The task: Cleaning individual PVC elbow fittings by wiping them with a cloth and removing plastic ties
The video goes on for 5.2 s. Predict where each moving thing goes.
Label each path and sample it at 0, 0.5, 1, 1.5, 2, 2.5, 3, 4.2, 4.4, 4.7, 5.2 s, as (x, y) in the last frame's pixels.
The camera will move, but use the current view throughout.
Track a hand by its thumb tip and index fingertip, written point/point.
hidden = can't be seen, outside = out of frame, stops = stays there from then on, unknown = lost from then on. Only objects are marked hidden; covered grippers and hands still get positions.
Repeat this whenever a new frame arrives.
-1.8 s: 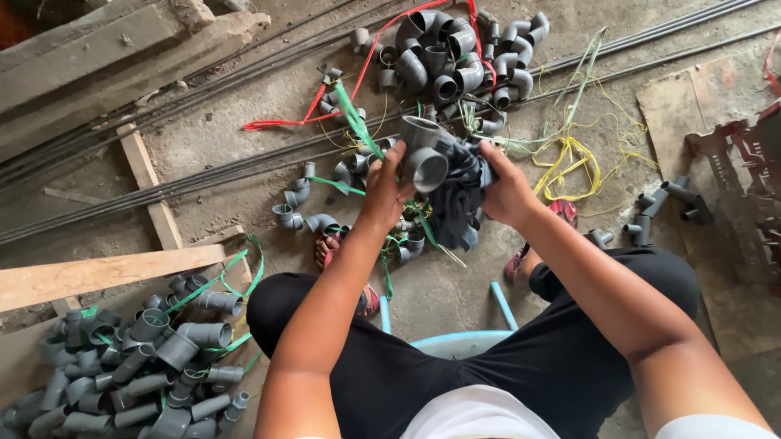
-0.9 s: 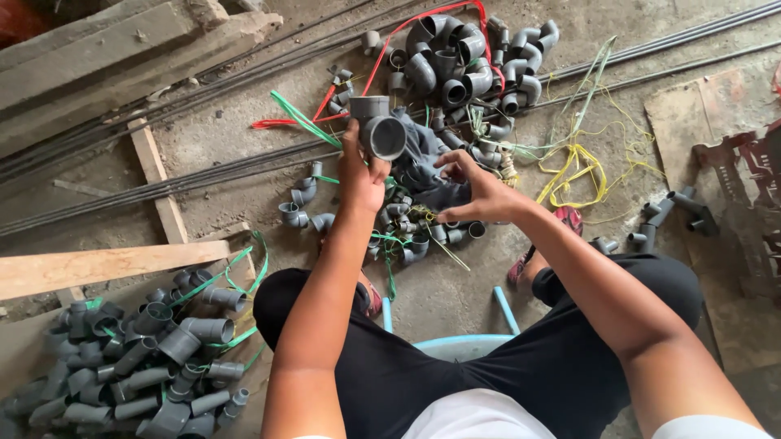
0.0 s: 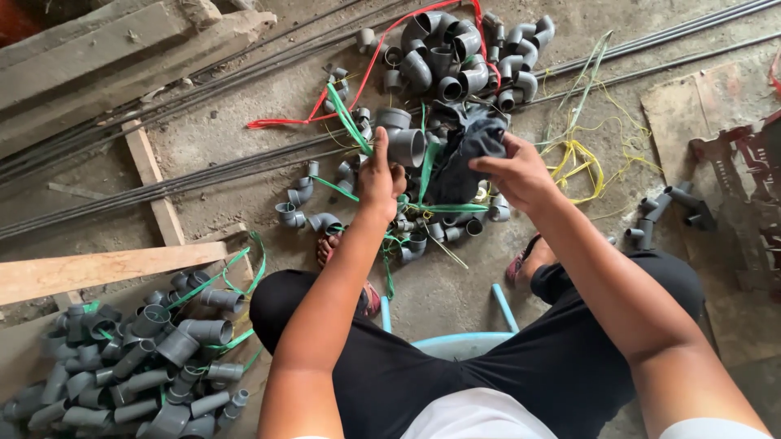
dark grey cloth: (466, 159) (468, 164) (446, 176) (452, 210) (480, 229) (469, 206) (471, 226) (505, 174) (510, 174) (497, 217) (467, 225)
large grey PVC elbow: (399, 137) (419, 147) (420, 156) (427, 141) (440, 148) (436, 153) (435, 172) (426, 139) (427, 144) (437, 173) (429, 209)
long green plastic tie: (347, 119) (380, 126) (389, 130) (397, 129) (422, 142) (382, 112) (410, 140) (416, 149) (406, 132) (425, 157) (429, 151)
left hand: (380, 129)/(402, 163) (406, 144)/(420, 173) (414, 152)/(418, 174) (438, 165)/(432, 165) (445, 177)/(432, 146) (391, 142)/(412, 140) (429, 172)/(440, 151) (427, 168)/(409, 127) (436, 170)/(418, 129) (448, 192)/(443, 164) (439, 188)/(429, 207)
right hand: (467, 162)/(475, 144) (461, 155)/(463, 149) (447, 213)/(439, 185) (443, 203)/(441, 183) (467, 195)/(457, 183) (457, 201)/(456, 185) (454, 207)/(451, 197) (507, 200)/(475, 182) (514, 187)/(480, 170) (496, 213)/(462, 193) (465, 241)/(472, 219)

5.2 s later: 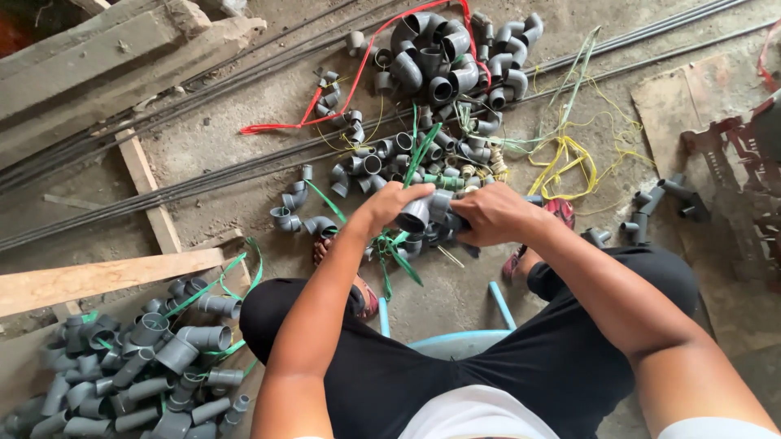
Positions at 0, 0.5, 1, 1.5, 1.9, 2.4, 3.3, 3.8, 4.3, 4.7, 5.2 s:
dark grey cloth: (461, 224) (461, 156) (453, 221) (476, 222) (465, 188) (453, 212) (439, 215) (464, 213) (468, 231) (500, 150) (444, 173)
large grey PVC elbow: (423, 210) (405, 182) (418, 199) (426, 179) (390, 150) (424, 183) (420, 173) (432, 164) (428, 186) (422, 174) (418, 188)
long green plastic tie: (421, 152) (375, 127) (411, 146) (428, 179) (361, 121) (417, 144) (394, 142) (426, 182) (406, 160) (389, 141) (390, 144)
left hand: (432, 189)/(424, 208) (408, 152)/(408, 184) (426, 182)/(420, 199) (422, 199)/(416, 165) (382, 142)/(388, 155) (428, 172)/(416, 189) (415, 158)/(415, 183) (431, 187)/(424, 151) (433, 195)/(430, 167) (419, 165)/(430, 165) (408, 162)/(427, 169)
right hand: (460, 241)/(466, 218) (472, 197)/(484, 178) (449, 233)/(453, 212) (481, 200)/(470, 192) (469, 186)/(457, 177) (441, 230)/(450, 209) (445, 231)/(436, 199) (453, 176)/(450, 180) (463, 227)/(452, 216) (500, 185)/(516, 146) (460, 203)/(446, 170)

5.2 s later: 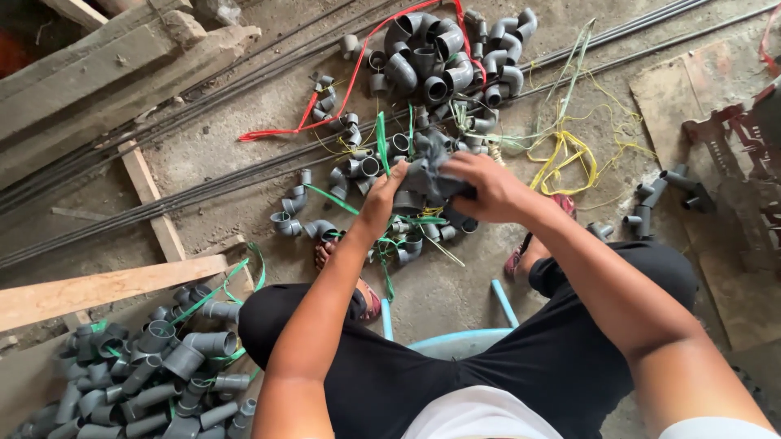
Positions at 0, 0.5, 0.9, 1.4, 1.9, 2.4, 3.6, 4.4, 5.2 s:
dark grey cloth: (437, 171) (466, 234) (473, 235) (464, 199) (487, 158) (441, 180) (464, 175) (477, 218) (490, 172)
large grey PVC elbow: (412, 187) (420, 205) (428, 185) (417, 213) (403, 199) (416, 180) (427, 193) (419, 174) (478, 105)
long green plastic tie: (382, 144) (410, 161) (430, 193) (410, 159) (373, 144) (374, 145) (393, 142) (397, 142) (428, 149)
left hand: (401, 161)/(421, 167) (425, 188)/(422, 194) (429, 200)/(424, 169) (420, 189)/(421, 212) (395, 174)/(418, 194) (395, 165)/(418, 191) (413, 167)/(423, 151) (408, 161)/(397, 135) (413, 171)/(404, 178)
right hand: (454, 200)/(439, 168) (450, 224)/(441, 216) (461, 209)/(446, 196) (455, 217)/(440, 208) (489, 175)/(498, 155) (420, 180)/(426, 145) (453, 148)/(441, 129) (455, 187)/(445, 134) (500, 116)/(519, 100)

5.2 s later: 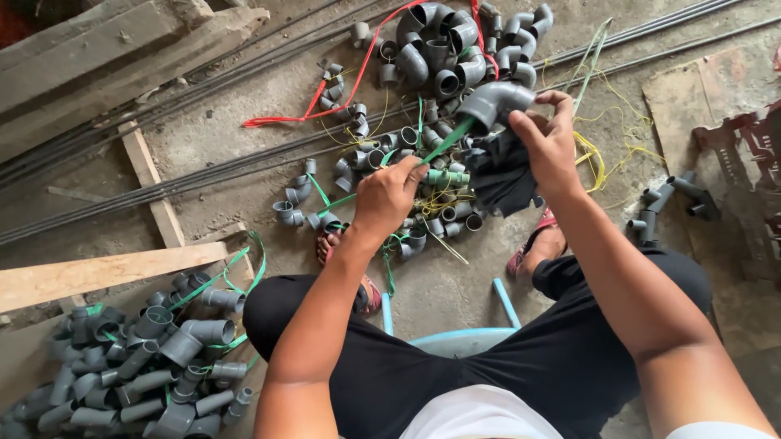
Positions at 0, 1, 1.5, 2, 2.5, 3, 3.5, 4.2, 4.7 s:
dark grey cloth: (503, 173) (479, 229) (520, 161) (619, 117) (565, 124) (523, 142) (475, 157) (424, 178) (426, 202)
large grey PVC elbow: (494, 104) (429, 190) (379, 187) (348, 194) (321, 146) (332, 192) (286, 205) stops
long green plastic tie: (442, 146) (396, 238) (464, 155) (497, 125) (409, 113) (394, 133) (354, 148) (352, 143) (273, 116)
string of small grey PVC elbows: (300, 209) (300, 209) (300, 209) (300, 209) (300, 209) (335, 212) (324, 207) hidden hidden
left hand: (426, 168)/(416, 175) (456, 224)/(443, 148) (404, 217)/(402, 207) (333, 190)/(345, 187) (307, 155)/(309, 137) (275, 149)/(277, 138) (235, 185)/(234, 168) (344, 163)/(345, 172) (267, 141)/(270, 142)
right hand: (518, 116)/(538, 101) (446, 205)/(441, 196) (533, 109)/(537, 128) (651, 55)/(649, 67) (614, 65)/(624, 101) (546, 87)/(550, 104) (474, 108)/(471, 113) (408, 150)/(403, 142) (397, 188)/(399, 178)

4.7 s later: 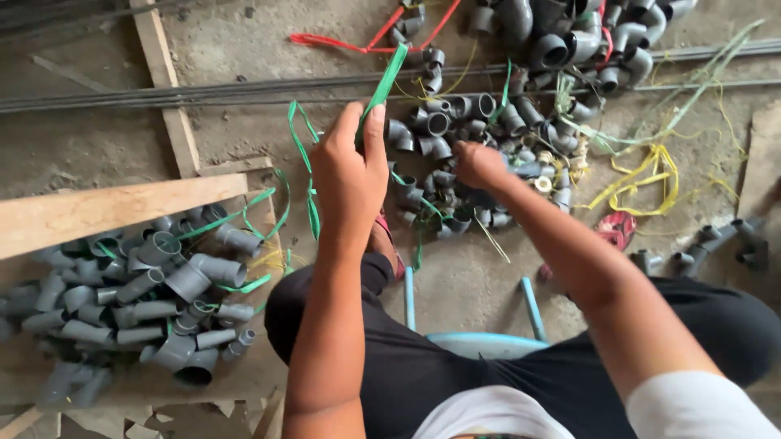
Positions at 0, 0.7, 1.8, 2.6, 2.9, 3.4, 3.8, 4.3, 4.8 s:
dark grey cloth: (482, 189) (469, 193) (624, 109) (570, 140) (624, 97) (542, 115) (564, 176) (551, 139) (537, 174)
large grey PVC elbow: hidden (443, 147) (533, 126) (532, 149) (556, 118) (505, 145) (513, 166) (507, 166) (507, 170)
long green plastic tie: (388, 78) (361, 110) (496, 135) (496, 150) (526, 173) (463, 142) (506, 211) (473, 169) (499, 181)
left hand: (375, 112)/(372, 109) (358, 106)/(363, 83) (531, 142)/(499, 126) (523, 159)/(507, 123) (550, 180)/(527, 178) (499, 131)/(494, 145) (516, 201)/(508, 142) (516, 162)/(498, 145) (543, 184)/(509, 175)
right hand: (455, 165)/(458, 154) (445, 162)/(461, 149) (646, 108)/(668, 94) (574, 125)/(571, 107) (635, 92)/(620, 79) (536, 128)/(542, 110) (538, 143)/(533, 117) (545, 123)/(570, 94) (551, 133)/(606, 63)

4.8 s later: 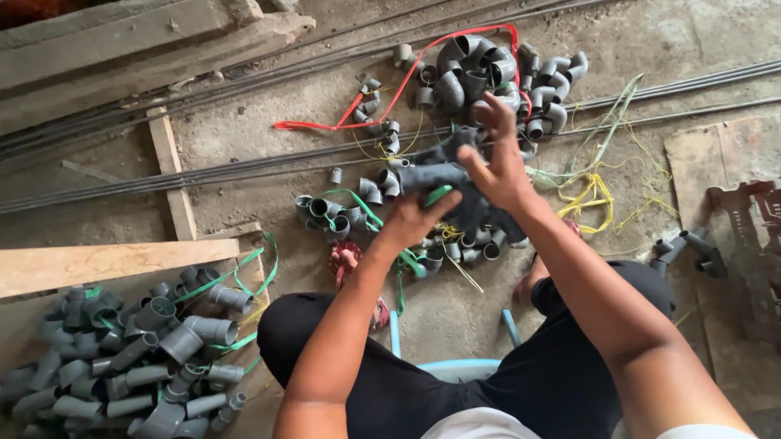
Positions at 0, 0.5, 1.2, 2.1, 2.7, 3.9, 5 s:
dark grey cloth: (461, 183) (457, 197) (458, 200) (474, 165) (475, 147) (465, 158) (454, 184)
large grey PVC elbow: (442, 185) (437, 170) (433, 175) (447, 179) (453, 171) (432, 182) (436, 183)
long green plastic tie: (437, 195) (407, 174) (422, 182) (435, 197) (438, 191) (390, 169) (411, 251)
left hand: (468, 190)/(447, 192) (431, 169)/(412, 149) (440, 178)/(401, 132) (457, 201)/(429, 147) (455, 190)/(412, 146) (417, 161)/(422, 152) (431, 168)/(432, 184)
right hand: (462, 150)/(489, 97) (435, 206)/(434, 165) (447, 180)/(445, 169) (460, 166)/(464, 167) (458, 160)/(459, 159) (470, 173)/(459, 163) (452, 213)/(440, 156)

